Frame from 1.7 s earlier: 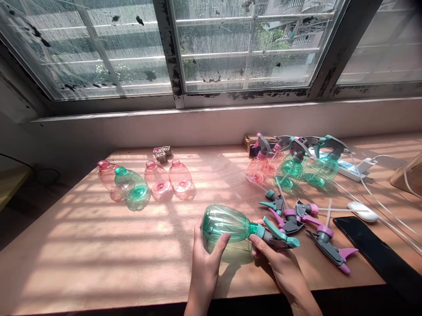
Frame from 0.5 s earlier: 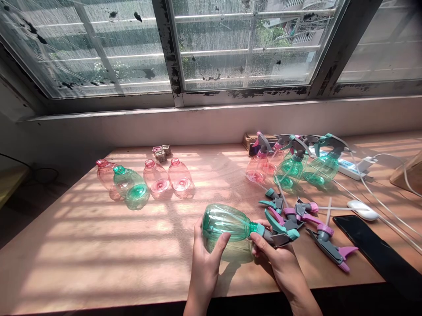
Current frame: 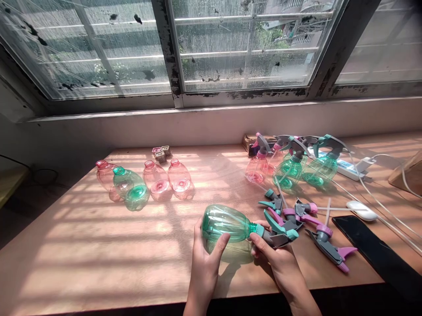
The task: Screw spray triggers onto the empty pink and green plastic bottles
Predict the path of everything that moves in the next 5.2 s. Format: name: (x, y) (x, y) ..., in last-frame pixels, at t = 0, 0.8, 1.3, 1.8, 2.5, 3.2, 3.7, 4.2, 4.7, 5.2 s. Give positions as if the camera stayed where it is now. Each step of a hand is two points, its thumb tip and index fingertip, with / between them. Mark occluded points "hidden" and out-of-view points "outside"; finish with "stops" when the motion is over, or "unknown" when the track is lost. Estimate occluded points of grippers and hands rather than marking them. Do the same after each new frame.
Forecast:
left hand: (224, 228)/(208, 213) (225, 228)/(210, 213) (225, 229)/(209, 213) (231, 235)/(210, 211) (224, 230)/(208, 211) stops

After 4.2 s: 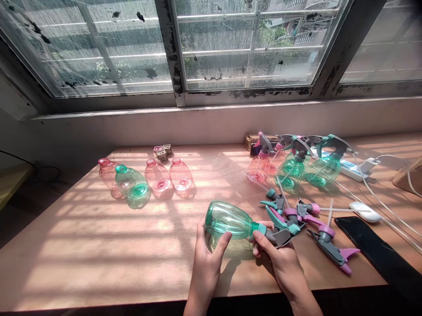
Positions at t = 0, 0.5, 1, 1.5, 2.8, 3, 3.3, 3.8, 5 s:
left hand: (227, 228)/(214, 213) (227, 228)/(215, 213) (227, 229)/(213, 211) (227, 229)/(214, 211) (230, 232)/(215, 210) (233, 234)/(215, 210) (230, 230)/(215, 211) stops

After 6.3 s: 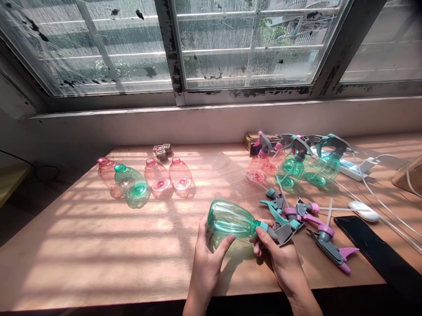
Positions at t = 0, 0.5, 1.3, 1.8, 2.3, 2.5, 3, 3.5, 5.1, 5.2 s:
green plastic bottle: (232, 219) (232, 221) (230, 219) (231, 218) (227, 223) (230, 220) (228, 223) (232, 222) (227, 225) (226, 227)
left hand: (231, 232)/(215, 210) (236, 236)/(213, 212) (226, 230)/(214, 212) (229, 232)/(213, 212) (227, 230)/(210, 215) (232, 234)/(213, 212) (227, 231)/(211, 217) (232, 233)/(216, 215) (211, 224)/(207, 219) (213, 225)/(210, 215)
right hand: (256, 227)/(255, 226) (257, 227)/(256, 227) (255, 231)/(253, 229) (255, 228)/(254, 237) (252, 232)/(252, 234) (255, 229)/(254, 235) (254, 230)/(255, 240) (258, 229)/(260, 233) (253, 232)/(254, 253) (255, 230)/(255, 255)

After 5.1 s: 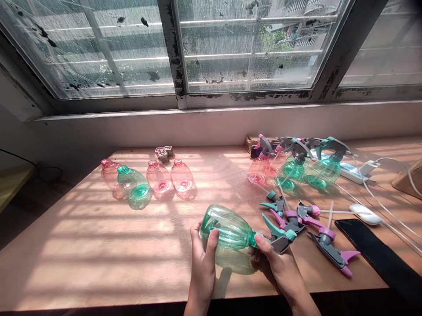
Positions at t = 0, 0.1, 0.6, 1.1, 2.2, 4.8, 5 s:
green plastic bottle: (228, 227) (227, 229) (234, 254) (234, 270) (313, 219) (313, 181) (313, 181)
teal and grey spray trigger: (280, 240) (279, 239) (298, 257) hidden (341, 190) (326, 155) (326, 155)
pink plastic bottle: (183, 178) (183, 178) (183, 178) (183, 178) (183, 178) (203, 165) (203, 162)
pink and grey spray trigger: (291, 221) (291, 221) (291, 221) (291, 221) (291, 221) (291, 221) (265, 208)
left hand: (212, 226)/(208, 220) (214, 226)/(211, 217) (214, 269)/(203, 225) (205, 244)/(214, 231) (259, 235)/(243, 209) (210, 168)/(205, 162) (210, 165)/(204, 156)
right hand: (254, 234)/(255, 256) (255, 232)/(256, 257) (275, 246)/(265, 243) unknown

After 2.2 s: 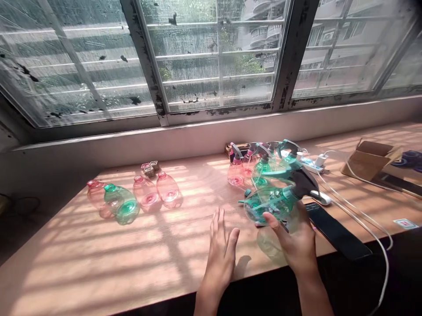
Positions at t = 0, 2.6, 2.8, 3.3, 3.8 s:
green plastic bottle: (270, 205) (281, 177) stops
teal and grey spray trigger: (284, 180) (286, 155) stops
pink plastic bottle: (169, 190) (189, 176) (189, 173) (190, 173) (193, 172)
pink and grey spray trigger: (264, 214) (264, 214) (242, 205) (230, 168) (222, 164)
left hand: (235, 228)/(223, 209) (194, 178)/(190, 172) (195, 174)/(189, 167) stops
right hand: (265, 210)/(281, 191) (249, 214)/(247, 205) (246, 210)/(241, 202) (221, 166)/(216, 168) (211, 160)/(211, 155)

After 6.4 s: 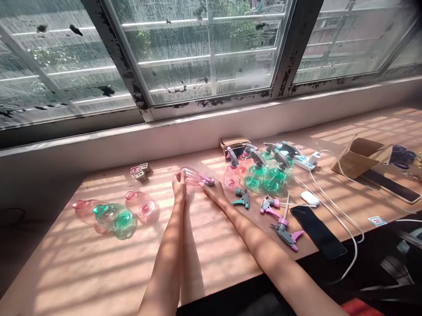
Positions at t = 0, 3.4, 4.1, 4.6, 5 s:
pink plastic bottle: (192, 177) (211, 286) (206, 266) (202, 253) (198, 255)
pink and grey spray trigger: (208, 182) hidden hidden (238, 242) (234, 244)
left hand: (184, 171)/(182, 169) (209, 312)/(194, 259) unknown

